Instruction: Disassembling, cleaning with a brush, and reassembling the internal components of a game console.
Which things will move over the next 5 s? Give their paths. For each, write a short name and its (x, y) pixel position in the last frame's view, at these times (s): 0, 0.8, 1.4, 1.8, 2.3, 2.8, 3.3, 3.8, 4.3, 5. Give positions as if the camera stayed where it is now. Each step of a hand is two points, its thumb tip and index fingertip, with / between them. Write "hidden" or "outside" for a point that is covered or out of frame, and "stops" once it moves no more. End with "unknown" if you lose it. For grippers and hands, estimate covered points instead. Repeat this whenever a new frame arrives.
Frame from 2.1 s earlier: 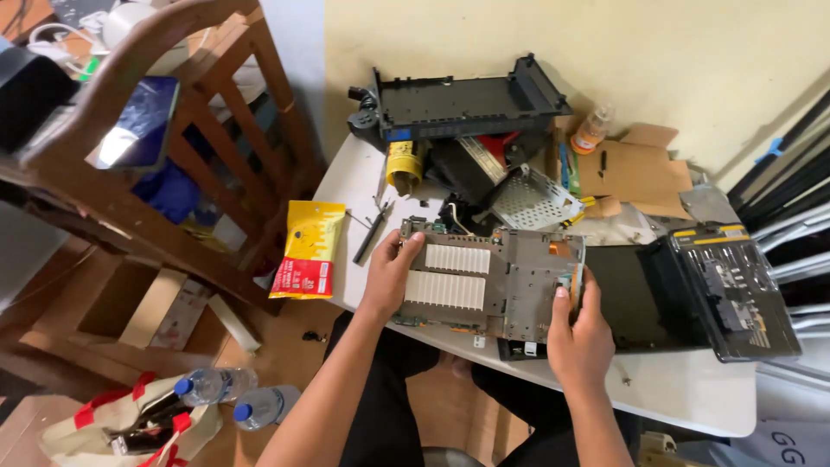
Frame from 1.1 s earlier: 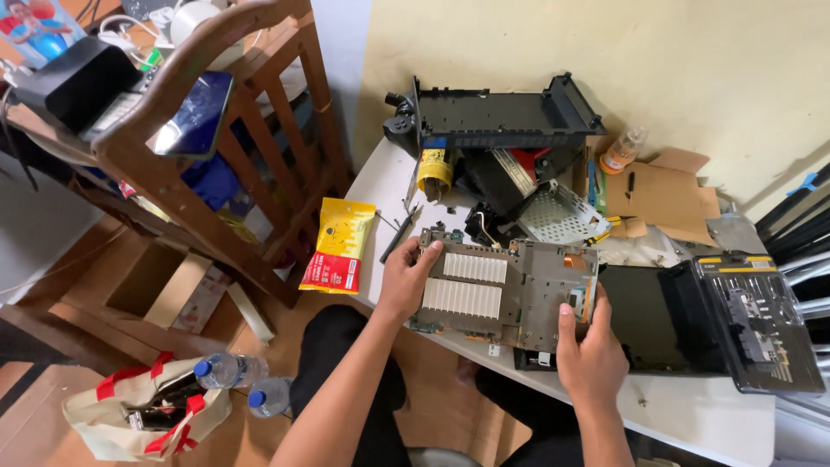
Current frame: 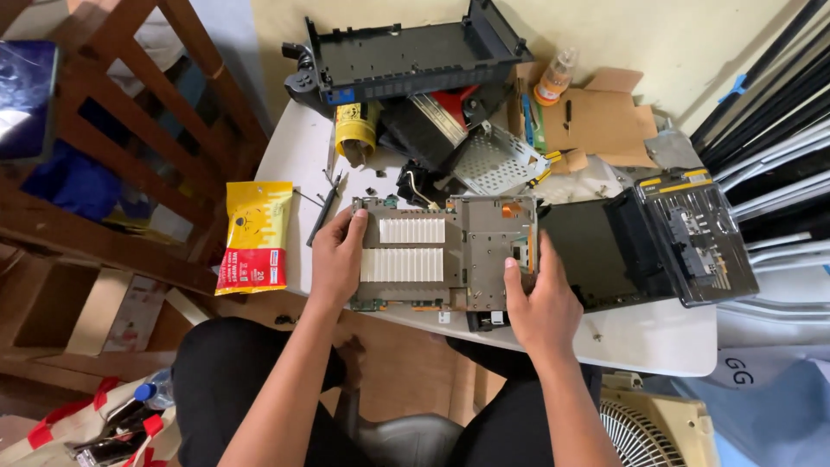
left hand: (359, 219)/(370, 217) (371, 209)/(377, 220) (373, 214)/(373, 229) (372, 216)/(366, 237) (357, 224)/(359, 213) (358, 225)/(360, 211) (365, 226)/(378, 222) (369, 227)/(373, 231) (364, 227)/(368, 231) (351, 230)/(361, 209)
right hand: (510, 261)/(542, 234) (506, 268)/(531, 236) (506, 267)/(522, 238) (510, 266)/(523, 240) (522, 266)/(520, 265) (521, 270)/(524, 269) (482, 266)/(488, 258) (436, 278)/(439, 247) stops

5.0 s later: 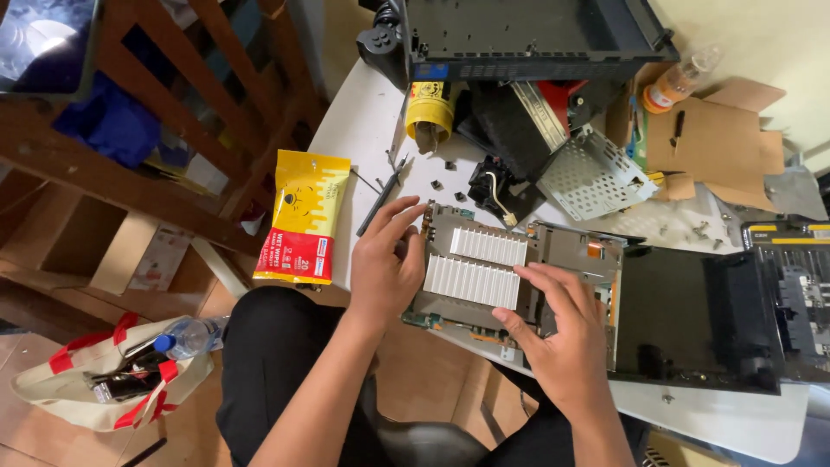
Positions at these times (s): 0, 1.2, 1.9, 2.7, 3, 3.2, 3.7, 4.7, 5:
left hand: (413, 232)/(427, 209) (416, 221)/(434, 217) (417, 222)/(433, 219) (429, 224)/(439, 220) (432, 230)/(440, 224) (432, 231)/(440, 223) (426, 229)/(431, 219) (423, 235)/(441, 219) (421, 234)/(441, 217)
right hand: (499, 311)/(515, 270) (491, 218)/(495, 208) (511, 191)/(503, 191) (553, 290)/(540, 279) (532, 298)/(526, 279) (532, 300)/(529, 278) (533, 298)/(533, 278) (534, 293)/(529, 283) (533, 293)/(529, 283)

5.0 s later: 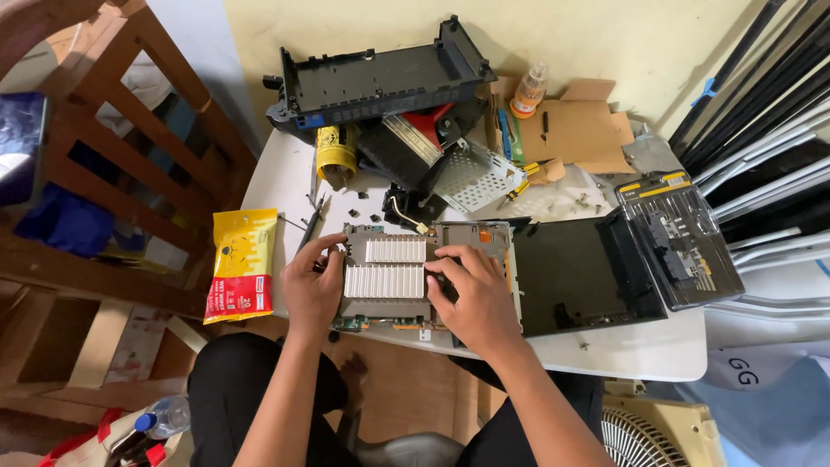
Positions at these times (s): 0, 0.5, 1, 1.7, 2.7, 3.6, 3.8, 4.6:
left hand: (334, 252)/(346, 235) (333, 251)/(344, 236) (338, 252)/(339, 238) (389, 267)/(399, 256) (392, 265)/(396, 256) (395, 266)/(401, 261) (395, 265)/(399, 260) (373, 297)/(364, 262)
right hand: (429, 277)/(427, 271) (445, 279)/(434, 271) (513, 271)/(515, 250) (513, 276)/(511, 257) (520, 274)/(518, 256) (516, 282)/(516, 264) stops

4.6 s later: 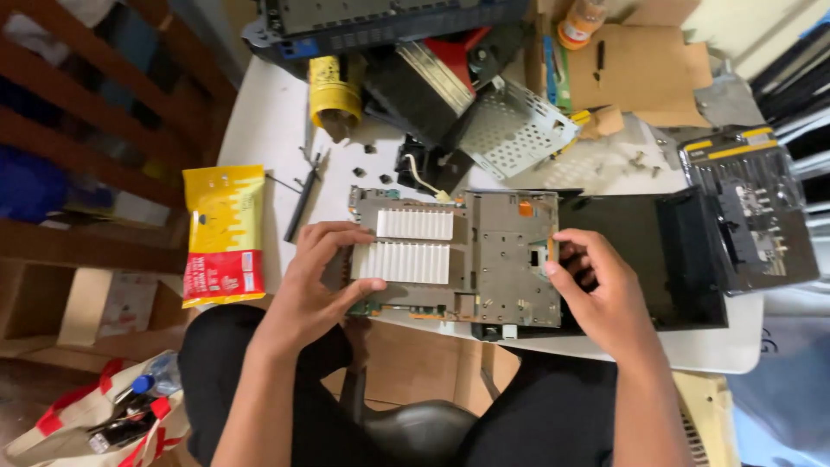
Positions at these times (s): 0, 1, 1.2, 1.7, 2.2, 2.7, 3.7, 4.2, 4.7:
black console casing with blue port panel: (396, 16) (396, 16) (396, 16) (396, 16) (396, 16) outside (736, 122) (734, 107) (700, 123)
right hand: (549, 266)/(556, 240) (555, 264)/(557, 235) (562, 257)/(562, 227) (494, 176)/(486, 171) (490, 65)/(475, 25) (525, 5)/outside (738, 171)/(751, 162) (709, 170)/(700, 134) (775, 254)/(811, 232)

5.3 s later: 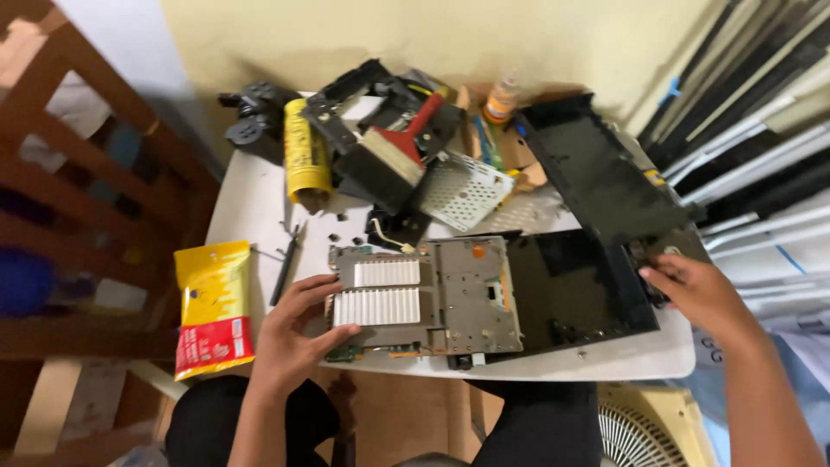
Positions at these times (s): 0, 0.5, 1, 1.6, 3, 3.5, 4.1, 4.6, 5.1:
small dark plastic bit holder: (650, 274) (731, 311) (545, 282) hidden hidden hidden hidden hidden hidden
red-handled paintbrush: (394, 153) (394, 153) (394, 153) (394, 153) (534, 284) (546, 276) stops
right hand: (644, 271)/(653, 262) (747, 319)/(747, 300) (571, 295)/(569, 280) (388, 225)/(427, 143) (527, 336)/(537, 284) (563, 319)/(547, 286) (562, 320)/(543, 286) (519, 304)/(544, 295) (522, 303)/(540, 294)

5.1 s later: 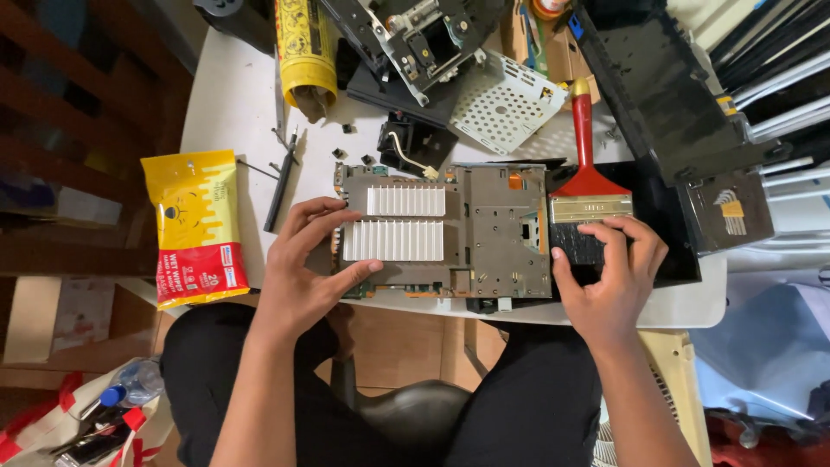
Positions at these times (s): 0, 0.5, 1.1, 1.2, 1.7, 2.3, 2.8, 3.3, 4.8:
left hand: (384, 265)/(359, 215) (384, 265)/(358, 214) (382, 265)/(361, 214) (382, 265)/(361, 214) (338, 226)/(326, 187) (339, 226)/(355, 207) (332, 221)/(341, 206) stops
right hand: (558, 243)/(582, 235) (559, 244)/(575, 235) (431, 236)/(427, 195) (431, 234)/(425, 193) (418, 253)/(425, 191) (412, 274)/(418, 192) (409, 270)/(415, 188) (406, 284)/(415, 191) (409, 292)/(420, 196)

